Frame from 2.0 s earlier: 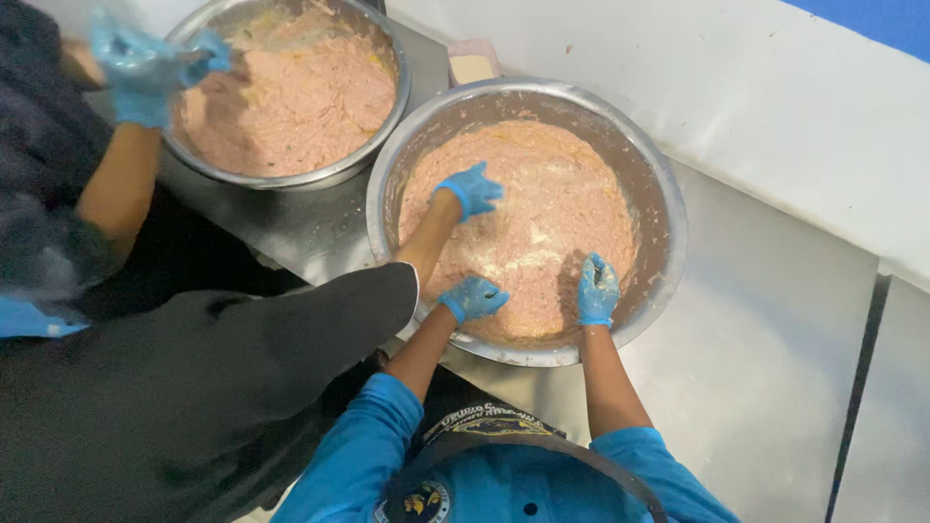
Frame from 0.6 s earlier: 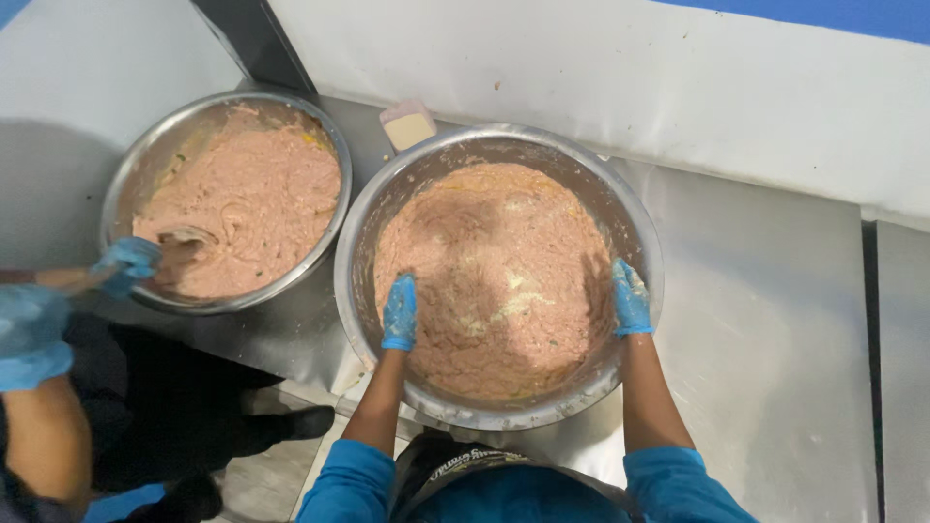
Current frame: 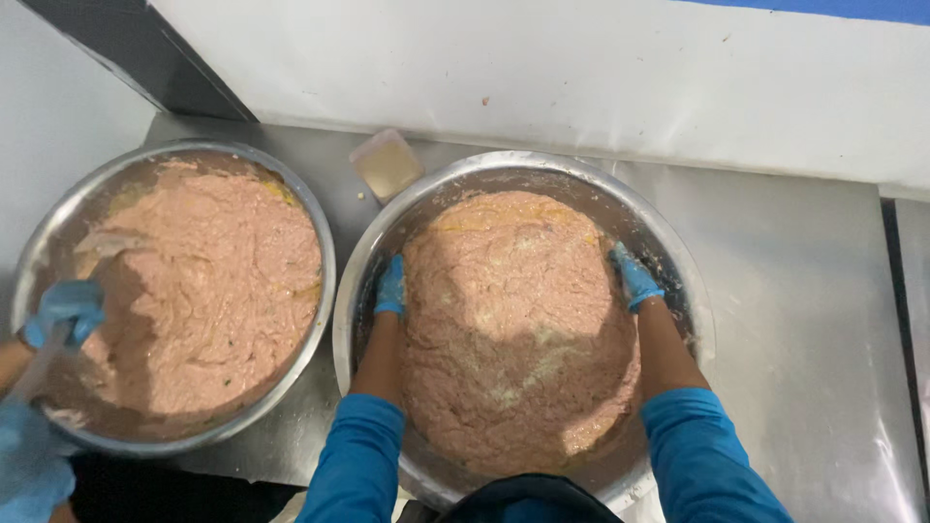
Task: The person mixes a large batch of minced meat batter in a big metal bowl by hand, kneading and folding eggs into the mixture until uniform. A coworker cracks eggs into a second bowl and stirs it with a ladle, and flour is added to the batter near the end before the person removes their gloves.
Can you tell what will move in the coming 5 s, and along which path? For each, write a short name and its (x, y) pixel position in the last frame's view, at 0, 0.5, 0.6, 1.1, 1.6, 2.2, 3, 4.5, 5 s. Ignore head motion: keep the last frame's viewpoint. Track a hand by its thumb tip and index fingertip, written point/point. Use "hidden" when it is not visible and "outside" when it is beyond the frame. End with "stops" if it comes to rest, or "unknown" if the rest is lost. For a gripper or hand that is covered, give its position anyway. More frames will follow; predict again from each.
left hand: (407, 244)/(403, 238) (512, 246)/(503, 247) (512, 300)/(503, 293) (456, 276)/(446, 258) (505, 259)/(511, 271) (476, 307)/(470, 291) (505, 417)/(492, 379) (452, 364)/(477, 373) (465, 262)/(441, 268)
right hand: (609, 233)/(604, 231) (520, 248)/(515, 238) (514, 302)/(511, 278) (574, 283)/(578, 268) (535, 275)/(522, 279) (562, 323)/(572, 304) (538, 424)/(545, 395) (562, 375)/(539, 382) (564, 261)/(562, 255)

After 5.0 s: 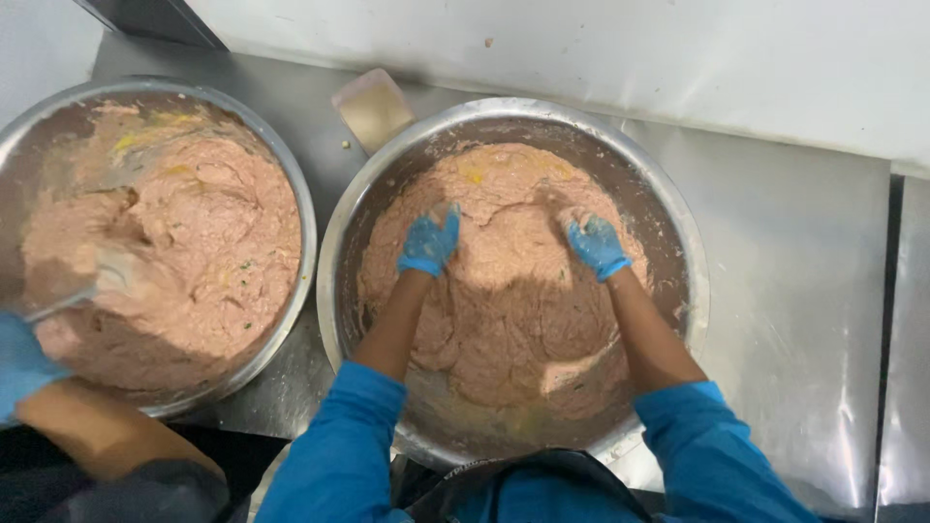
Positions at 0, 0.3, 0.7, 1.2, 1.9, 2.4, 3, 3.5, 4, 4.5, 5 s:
left hand: (457, 216)/(431, 221) (453, 141)/(450, 145) (507, 265)/(507, 248) (411, 218)/(400, 217) (479, 323)/(480, 291) (411, 242)/(410, 252) (489, 349)/(483, 314) (433, 295)/(448, 308) (431, 262)/(414, 266) (448, 327)/(487, 324) (425, 174)/(418, 182)
right hand: (561, 220)/(559, 213) (552, 151)/(550, 152) (509, 289)/(509, 267) (592, 234)/(597, 225) (528, 338)/(528, 305) (595, 252)/(583, 251) (539, 349)/(547, 332) (560, 315)/(542, 325) (578, 258)/(591, 262) (529, 323)/(511, 329) (570, 176)/(570, 178)

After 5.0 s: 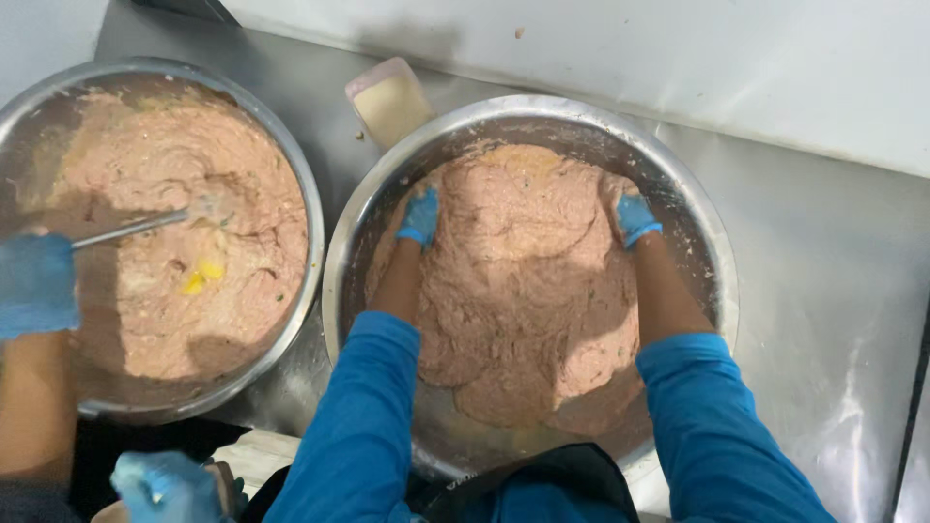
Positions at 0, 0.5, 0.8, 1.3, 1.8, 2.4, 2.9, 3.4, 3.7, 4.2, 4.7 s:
left hand: (441, 168)/(434, 174) (513, 250)/(518, 228) (464, 261)/(451, 235) (513, 241)/(510, 236) (435, 282)/(415, 289) (464, 217)/(451, 225) (453, 317)/(485, 320) (449, 180)/(429, 173) (508, 155)/(500, 163) (457, 268)/(427, 265) (520, 253)/(504, 235)
right hand: (597, 178)/(596, 180) (511, 253)/(496, 231) (575, 285)/(570, 250) (524, 249)/(502, 246) (593, 308)/(582, 304) (566, 217)/(567, 223) (550, 326)/(524, 324) (602, 196)/(596, 198) (536, 167)/(526, 166) (583, 290)/(596, 251) (510, 291)/(499, 263)

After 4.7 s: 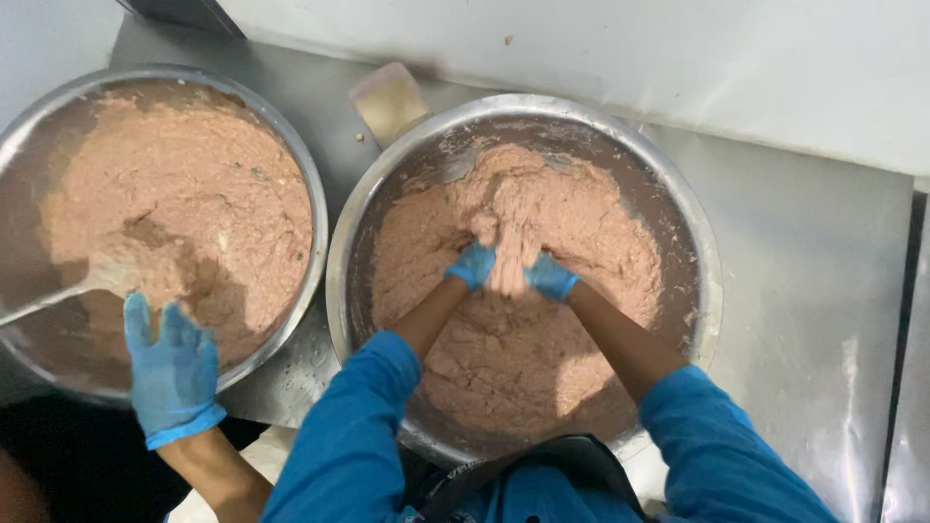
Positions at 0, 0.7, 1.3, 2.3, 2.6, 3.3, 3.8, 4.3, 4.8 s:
left hand: (514, 249)/(499, 234) (461, 265)/(483, 281) (441, 305)/(412, 293) (459, 148)/(459, 160) (529, 239)/(532, 222) (496, 242)/(501, 248) (429, 284)/(406, 291) (510, 319)/(505, 307) (507, 272)/(504, 259)
right hand: (505, 285)/(494, 260) (556, 293)/(538, 296) (607, 321)/(605, 318) (557, 169)/(563, 169) (514, 244)/(512, 220) (527, 264)/(511, 253) (590, 312)/(595, 296) (517, 345)/(512, 331) (538, 271)/(529, 244)

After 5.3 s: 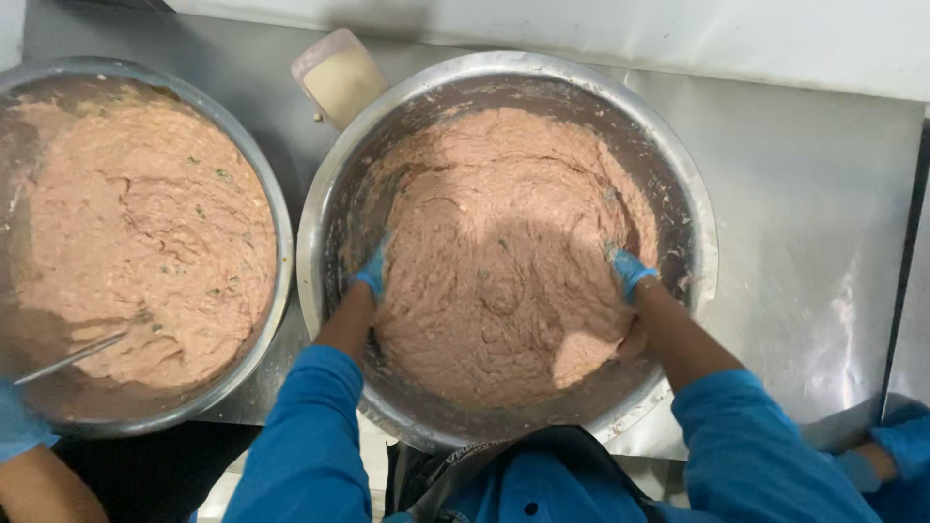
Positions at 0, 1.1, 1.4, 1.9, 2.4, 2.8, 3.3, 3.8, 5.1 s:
pink minced meat batter: (506, 256) (497, 278) stops
left hand: (400, 222)/(409, 232) (500, 228)/(509, 199) (523, 236)/(518, 198) (499, 258)/(510, 252) (536, 296)/(542, 288) (543, 296)/(554, 290) (508, 270)/(524, 262) (487, 253)/(507, 234) (527, 300)/(538, 292)
right hand: (576, 247)/(568, 243) (637, 228)/(586, 210) (628, 228)/(586, 192) (619, 252)/(569, 234) (593, 247)/(528, 227) (572, 261)/(502, 243) (546, 282)/(497, 284) (515, 319)/(482, 309) (476, 292)/(479, 275)

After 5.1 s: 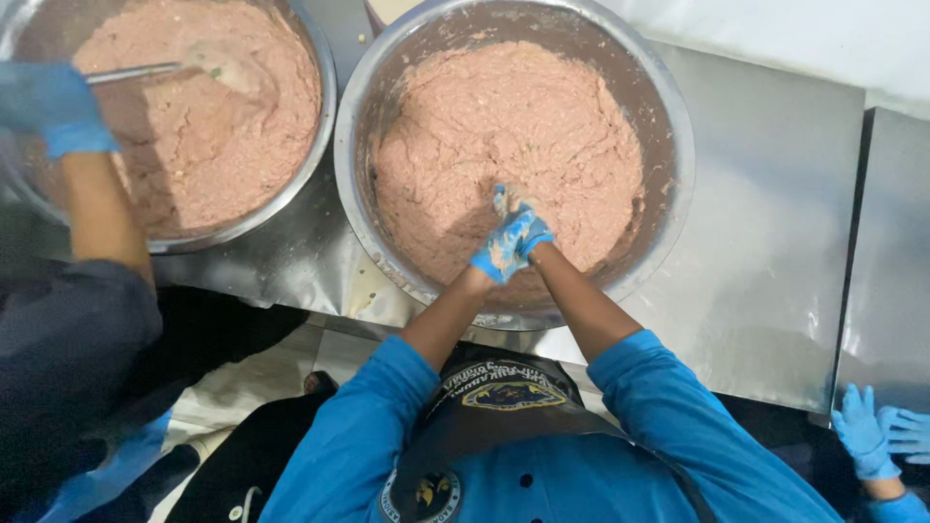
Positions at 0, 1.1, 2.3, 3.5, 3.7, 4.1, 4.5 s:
left hand: (529, 214)/(538, 214) (465, 194)/(513, 171) (419, 192)/(487, 193) (544, 220)/(545, 215) (534, 222)/(544, 215) (532, 259)/(537, 259) (495, 190)/(507, 183)
right hand: (486, 192)/(489, 182) (578, 176)/(511, 161) (538, 127)/(522, 129) (567, 139)/(528, 140) (574, 136)/(531, 135) (540, 148)/(543, 135) (575, 183)/(552, 176)

